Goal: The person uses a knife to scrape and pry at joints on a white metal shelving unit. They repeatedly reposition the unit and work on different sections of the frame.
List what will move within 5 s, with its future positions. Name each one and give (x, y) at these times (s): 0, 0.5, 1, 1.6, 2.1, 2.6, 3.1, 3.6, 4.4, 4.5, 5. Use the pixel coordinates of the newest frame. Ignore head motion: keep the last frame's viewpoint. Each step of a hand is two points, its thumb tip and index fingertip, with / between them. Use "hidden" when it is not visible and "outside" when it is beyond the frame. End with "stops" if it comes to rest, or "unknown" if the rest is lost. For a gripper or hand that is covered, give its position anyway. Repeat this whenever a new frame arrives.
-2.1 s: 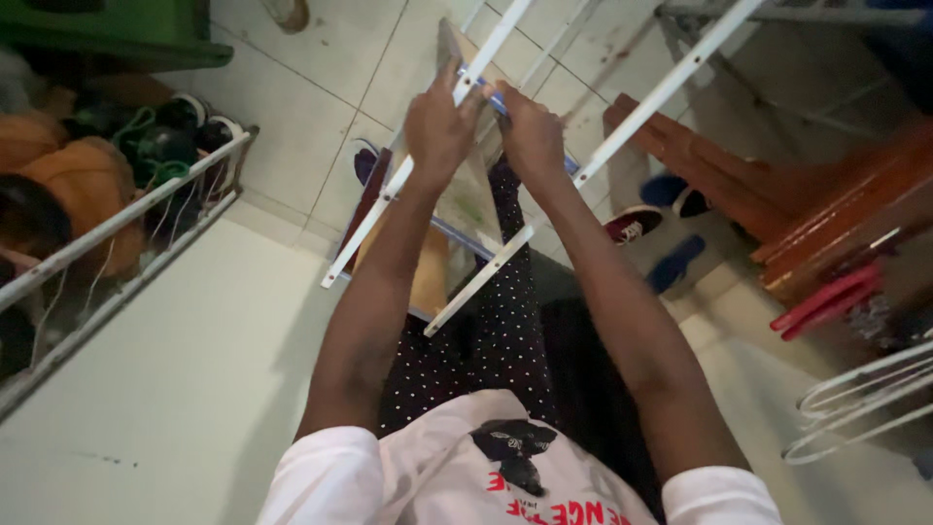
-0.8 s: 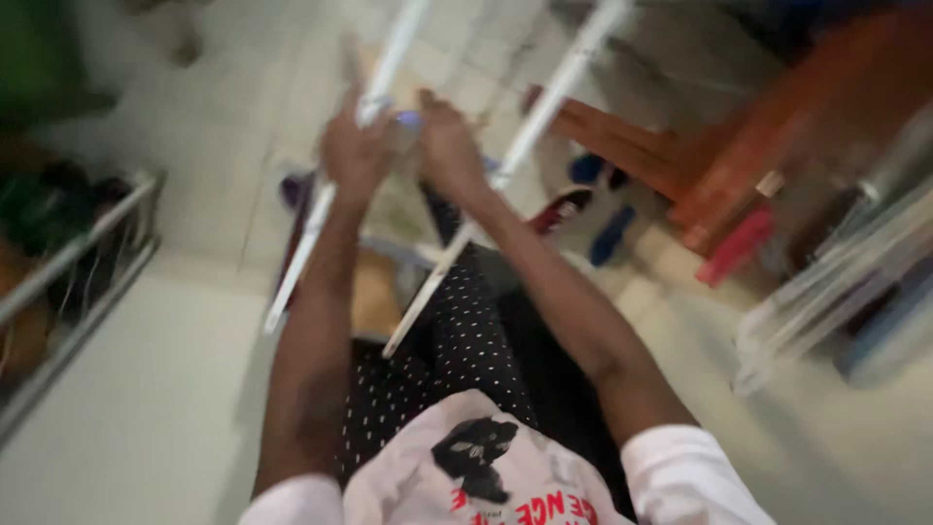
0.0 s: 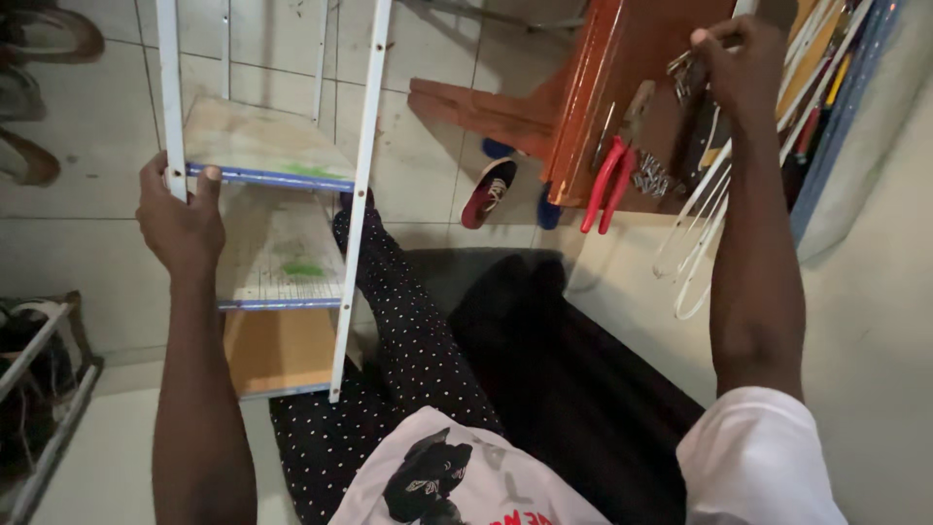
white metal shelving unit: (270, 168) (267, 171) (270, 168) (194, 136) (197, 117) stops
small screw: hidden hidden hidden (181, 131) (176, 122) (175, 122) (187, 112) (183, 114) (186, 116) (179, 113) (176, 121)
left hand: (216, 171)/(168, 157) (219, 165)/(161, 154) (231, 150)/(185, 159) (227, 118)/(207, 138) (237, 118)/(215, 127) (227, 117)/(211, 128) (226, 120)/(210, 124) (229, 117)/(204, 121) (225, 121)/(208, 128) (227, 119)/(209, 129) (220, 122)/(205, 130)
right hand: (706, 41)/(715, 41) (719, 23)/(727, 27) unknown

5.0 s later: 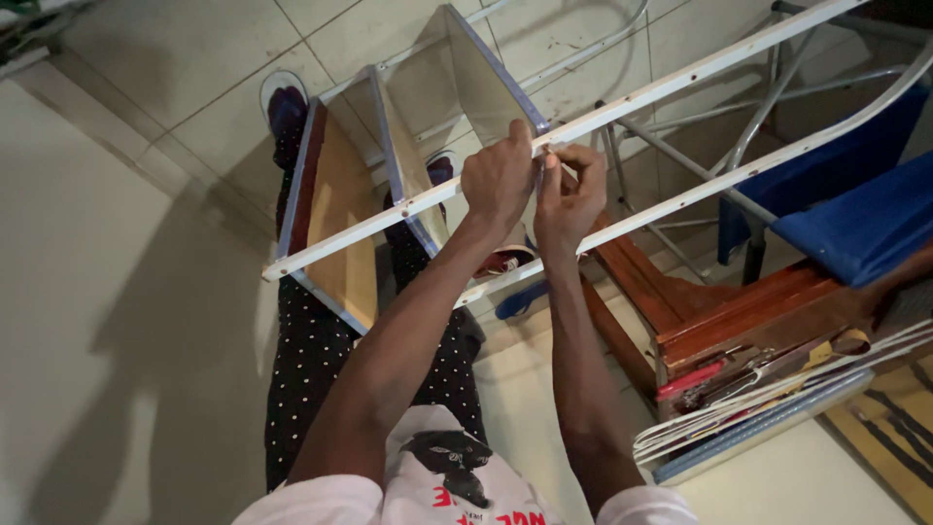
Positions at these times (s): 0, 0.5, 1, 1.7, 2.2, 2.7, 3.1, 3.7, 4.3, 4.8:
white metal shelving unit: (519, 128) (517, 127) (519, 123) (514, 115) (516, 111) (524, 105) (519, 102) stops
left hand: (533, 150)/(517, 142) (542, 152)/(517, 143) (536, 150)/(515, 143) (567, 142)/(530, 141) (565, 142)/(525, 146) (568, 135)/(529, 137) (563, 129)/(525, 133) (564, 132)/(525, 137) (563, 131)/(524, 132) (563, 128)/(531, 95)
right hand: (550, 156)/(559, 150) (550, 159)/(561, 154) (549, 162)/(570, 150) (526, 173)/(539, 171) (531, 174)/(540, 175) (530, 170)/(535, 171) (528, 164)/(531, 167) (529, 167)/(533, 169) (531, 168)/(535, 173) (533, 165)/(535, 164)

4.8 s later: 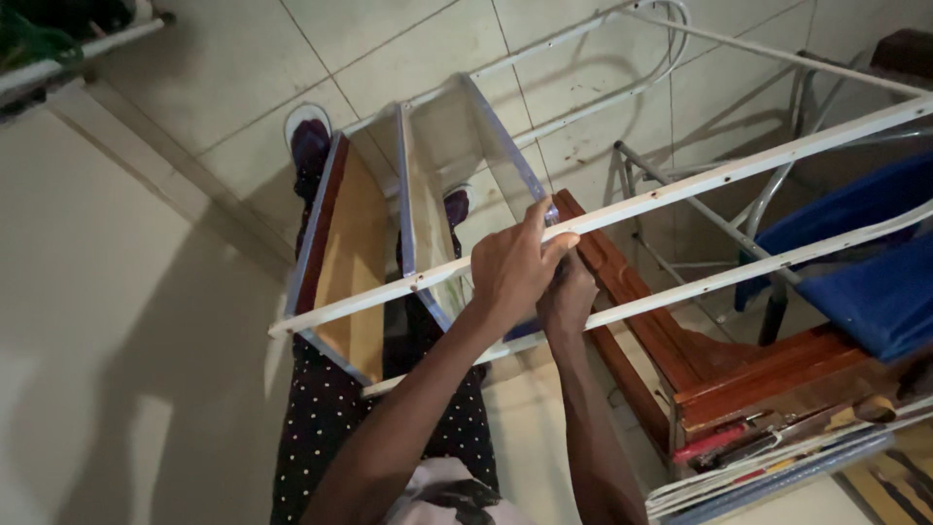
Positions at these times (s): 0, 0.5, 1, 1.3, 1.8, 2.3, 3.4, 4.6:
white metal shelving unit: (528, 198) (531, 202) (530, 196) (526, 183) (527, 187) (536, 211) (543, 258) (516, 247)
kitchen knife: hidden hidden hidden hidden hidden hidden (808, 424) (633, 328)
left hand: (577, 238)/(544, 197) (579, 239)/(553, 198) (581, 231)/(557, 194) (576, 231)/(553, 194) (573, 232)/(547, 195) (578, 231)/(563, 196) (533, 208)/(520, 178) (526, 209)/(523, 202)
right hand: (545, 255)/(547, 251) (547, 259)/(557, 244) (554, 254)/(560, 239) (553, 251)/(558, 234) (552, 253)/(558, 232) (548, 250)/(560, 230) (774, 436)/(782, 446) (668, 384)/(680, 345)

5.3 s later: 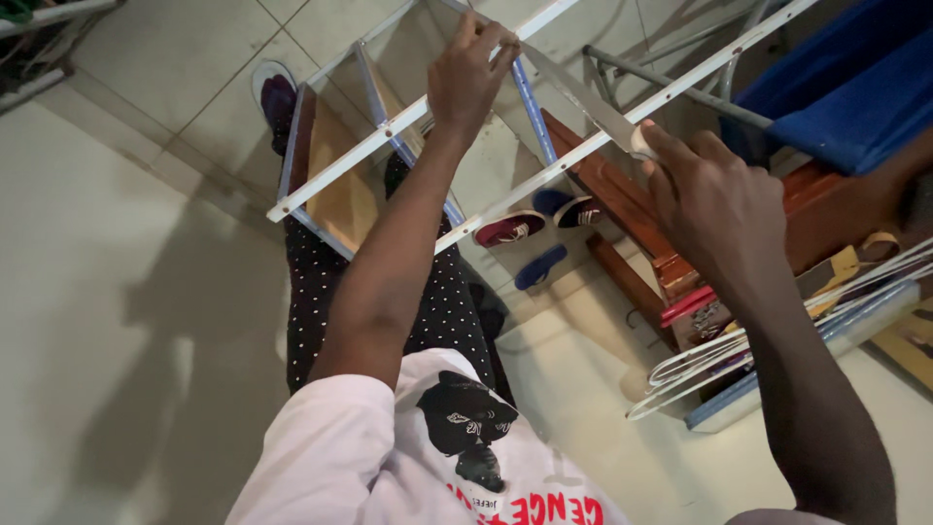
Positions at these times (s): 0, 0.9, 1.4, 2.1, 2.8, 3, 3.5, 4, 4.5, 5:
white metal shelving unit: (503, 85) (505, 77) (506, 73) (513, 82) (517, 87) (512, 87) (504, 83) (490, 76) (488, 81) (484, 82)
kitchen knife: (604, 114) (607, 113) (609, 112) (607, 91) (603, 86) (591, 66) (598, 77) (601, 74) (592, 72) (581, 66)
right hand: (651, 164)/(648, 125) (654, 167)/(654, 125) (653, 168)/(655, 125) (656, 135)/(682, 148) (667, 123)/(675, 113) (650, 103)/(662, 101) (652, 84)/(671, 77) (637, 107)/(693, 76) (654, 90)/(669, 29) (650, 103)/(681, 71)

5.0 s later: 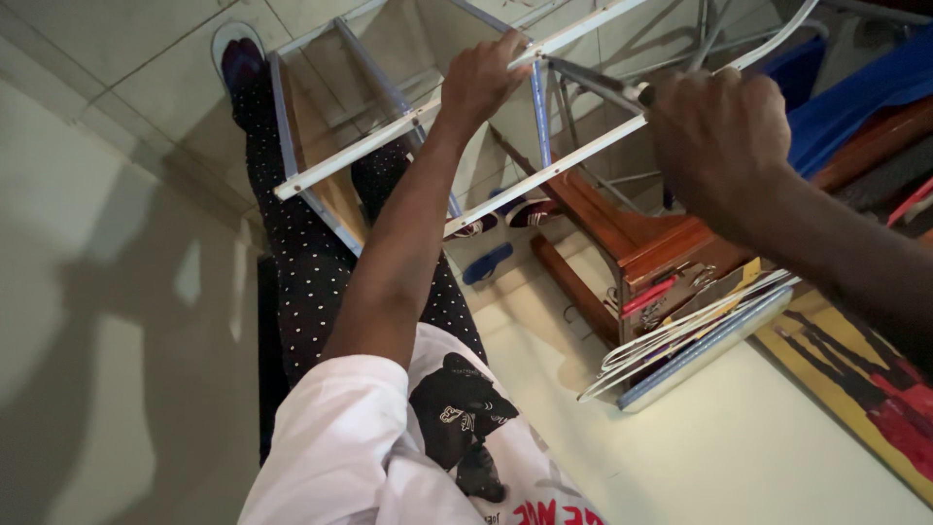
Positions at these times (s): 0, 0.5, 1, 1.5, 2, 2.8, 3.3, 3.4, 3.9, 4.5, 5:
white metal shelving unit: (499, 88) (497, 88) (499, 93) (503, 86) (505, 82) (510, 79) (512, 80) (511, 82) (514, 84) (521, 83) (521, 80)
kitchen knife: (612, 89) (614, 90) (614, 93) (622, 87) (622, 90) (618, 104) (633, 89) (631, 85) (628, 93) (625, 89) (640, 83)
left hand: (534, 68)/(521, 44) (529, 71)/(519, 45) (528, 72)/(520, 44) (532, 70)/(524, 42) (533, 67)/(524, 40) (538, 61)/(531, 35) (541, 60)/(533, 35) (540, 63)/(532, 36) (542, 65)/(534, 38) (549, 66)/(540, 41) (546, 67)/(542, 38)
right hand: (671, 133)/(701, 109) (668, 136)/(696, 149) (664, 118)/(686, 116) (649, 111)/(684, 132) (669, 148)/(703, 152) (641, 148)/(677, 100) (657, 115)/(708, 70) (680, 119)/(701, 90) (655, 124)/(704, 90) (674, 144)/(694, 119) (682, 133)/(708, 75)

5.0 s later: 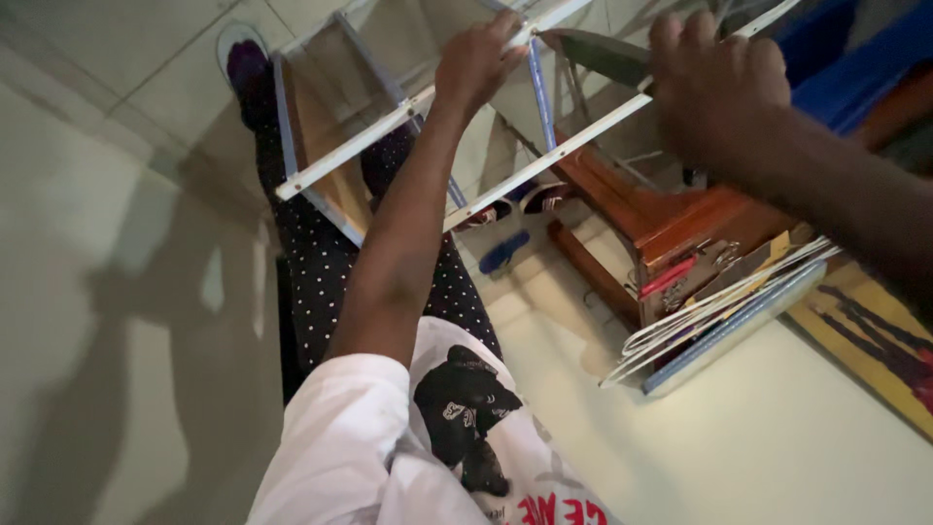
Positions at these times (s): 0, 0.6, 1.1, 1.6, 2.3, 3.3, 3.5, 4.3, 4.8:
kitchen knife: (620, 61) (614, 76) (630, 71) (616, 61) (619, 69) (631, 64) (619, 42) (633, 51) (628, 53)
left hand: (525, 55)/(517, 26) (530, 51)/(520, 29) (532, 46)/(523, 17) (532, 51)/(522, 24) (528, 49)/(520, 18) (535, 37)/(526, 6) (534, 39)/(524, 11) (528, 47)/(517, 16) (529, 47)/(519, 22)
right hand: (667, 108)/(687, 47) (667, 114)/(680, 70) (657, 91)/(699, 105) (677, 105)/(702, 84) (644, 102)/(691, 55) (667, 85)/(686, 78) (694, 85)/(708, 66) (666, 100)/(715, 74) (658, 95)/(703, 92)

